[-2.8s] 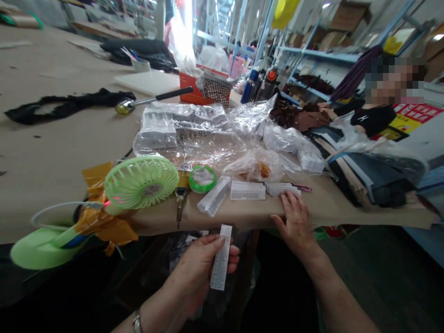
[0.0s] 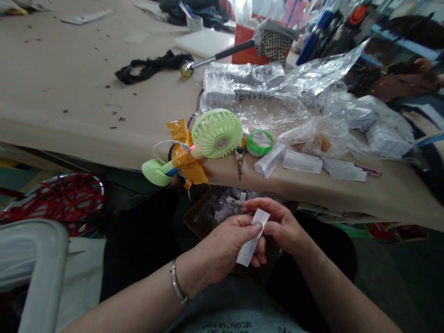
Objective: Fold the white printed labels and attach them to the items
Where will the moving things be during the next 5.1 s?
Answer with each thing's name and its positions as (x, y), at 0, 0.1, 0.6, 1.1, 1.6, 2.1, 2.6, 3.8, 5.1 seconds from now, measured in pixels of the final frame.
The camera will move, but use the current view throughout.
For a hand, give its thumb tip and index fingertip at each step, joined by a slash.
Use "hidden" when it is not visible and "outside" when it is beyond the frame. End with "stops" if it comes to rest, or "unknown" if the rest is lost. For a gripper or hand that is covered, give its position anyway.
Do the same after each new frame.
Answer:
white printed label bundle: (253, 238) (250, 235) (249, 234) (243, 231) (239, 200) (239, 189) (239, 186) hidden hidden
white printed label bundle: hidden hidden hidden hidden hidden hidden hidden (274, 170) (273, 205)
left hand: (267, 225)/(269, 240) (265, 223)/(268, 234) (263, 222)/(266, 230) (256, 215)/(260, 224) (245, 206)/(248, 214) (236, 187)/(241, 192) (236, 183)/(242, 190) (256, 202)/(260, 209) (283, 192)/(284, 198)
right hand: (262, 227)/(251, 209) (261, 223)/(255, 203) (260, 220)/(252, 203) (255, 210)/(253, 207) (244, 198)/(247, 204) (243, 186)/(243, 191) (243, 183)/(243, 188) (278, 184)/(270, 177) (285, 214)/(280, 201)

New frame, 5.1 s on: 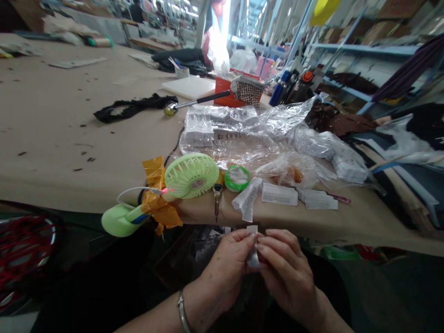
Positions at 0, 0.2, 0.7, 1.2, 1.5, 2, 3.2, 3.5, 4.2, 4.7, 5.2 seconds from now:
white printed label bundle: (253, 250) (248, 264) (246, 270) (243, 275) (245, 277) (241, 276) (237, 277) (241, 286) (231, 317) (225, 295) (220, 293)
left hand: (262, 234)/(265, 240) (259, 240)/(263, 242) (255, 247)/(259, 249) (260, 252)/(262, 254) (258, 250)/(259, 253) (253, 250)/(254, 254) (247, 251)/(249, 256) (253, 258)/(259, 273) (250, 288)/(254, 308) (242, 270)/(244, 280) (238, 266)/(241, 272)
right hand: (266, 260)/(259, 246) (267, 222)/(274, 200) (280, 232)/(274, 230) (250, 278)/(244, 283) (274, 263)/(269, 249) (322, 228)/(317, 224) (249, 286)/(244, 275) (249, 256)/(251, 255) (248, 298)/(236, 282) (238, 274)/(232, 246) (233, 271)/(226, 250)

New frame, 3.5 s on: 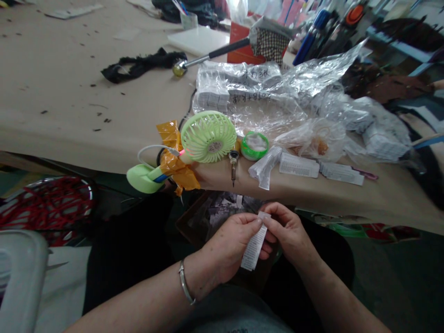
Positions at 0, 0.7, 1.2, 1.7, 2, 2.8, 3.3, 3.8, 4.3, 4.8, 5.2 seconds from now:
white printed label bundle: (255, 242) (247, 263) (241, 247) (236, 245) (231, 240) (232, 197) (233, 194) (233, 192) (232, 193) (232, 201) hidden
left hand: (268, 220)/(274, 233) (266, 243)/(268, 259) (258, 229)/(259, 237) (253, 225)/(255, 231) (247, 220)/(247, 232) (229, 196)/(234, 201) (229, 190)/(234, 197) (229, 188)/(232, 196) (228, 187)/(232, 195) (227, 196)/(232, 203) (218, 206)/(222, 212)
right hand: (263, 219)/(265, 219) (264, 251)/(252, 238) (252, 232)/(247, 209) (248, 229)/(241, 212) (245, 216)/(243, 216) (235, 196)/(235, 199) (237, 191)/(238, 195) (238, 190)/(237, 193) (238, 190)/(237, 192) (238, 197)/(236, 197) (273, 173)/(266, 163)

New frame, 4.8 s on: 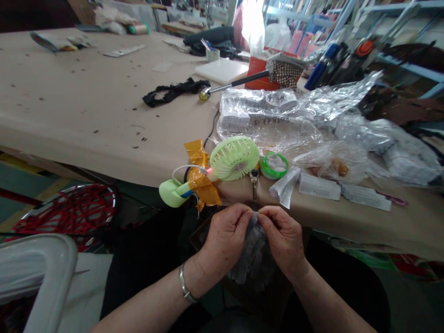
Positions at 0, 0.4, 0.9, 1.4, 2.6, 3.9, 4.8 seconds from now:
white printed label bundle: (286, 192) (286, 192) (286, 192) (292, 213) (293, 247) (283, 249) (275, 247)
left hand: (249, 214)/(254, 221) (238, 223)/(242, 229) (242, 234)/(247, 234) (286, 217)/(294, 225) (307, 229)/(310, 233) (289, 230)/(295, 236) (288, 231)/(287, 236)
right hand: (261, 216)/(258, 215) (298, 194)/(290, 183) (298, 197)/(296, 194) (301, 230)/(293, 227) (300, 256)/(292, 259) (358, 232)/(353, 224) (281, 264)/(271, 258)

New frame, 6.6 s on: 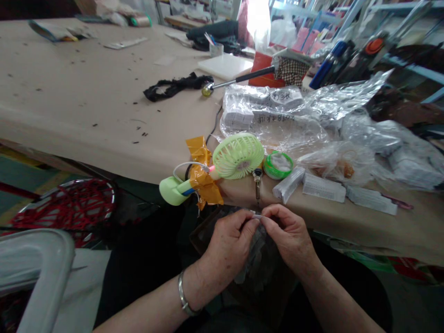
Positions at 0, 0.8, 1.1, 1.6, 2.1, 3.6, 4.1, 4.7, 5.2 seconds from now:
white printed label bundle: hidden hidden hidden hidden hidden (283, 244) (289, 247) (286, 251) (285, 252)
left hand: (256, 221)/(263, 224) (254, 209)/(258, 216) (253, 206)/(258, 214) (244, 226)/(248, 221) (258, 239)/(262, 242) (294, 226)/(299, 230) (309, 234)/(310, 235) (299, 232)/(299, 238) (296, 233)/(300, 239)
right hand: (262, 218)/(263, 223) (262, 209)/(262, 212) (263, 208)/(262, 210) (298, 227)/(293, 221) (304, 210)/(315, 189) (321, 219)/(314, 215) (290, 257)/(285, 261) (347, 219)/(370, 198) (365, 236)/(361, 231)

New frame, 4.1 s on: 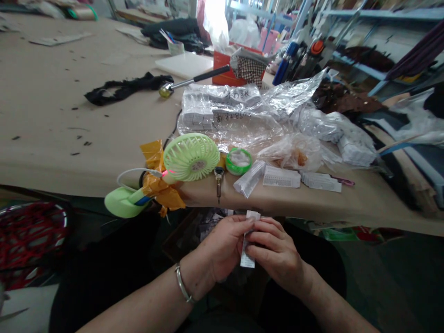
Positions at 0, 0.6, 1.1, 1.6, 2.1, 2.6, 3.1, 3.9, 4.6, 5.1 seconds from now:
white printed label bundle: (249, 240) (249, 244) (249, 244) (241, 243) (242, 248) (243, 261) (235, 252) (221, 237) (218, 211) (220, 209)
left hand: (264, 224)/(267, 225) (261, 223)/(263, 228) (259, 225)/(263, 229) (252, 222)/(250, 224) (254, 226)/(258, 232) (260, 242)/(261, 258) (251, 233)/(251, 244) (231, 228)/(234, 245) (216, 211)/(223, 213) (216, 209)/(222, 213)
right hand: (252, 248)/(247, 253) (302, 203)/(318, 182) (315, 216)/(311, 212) (251, 252)/(242, 255) (260, 247)/(257, 231) (255, 250)/(245, 237) (246, 237)/(240, 218) (228, 225)/(230, 230) (223, 209)/(222, 213) (225, 207)/(223, 210)

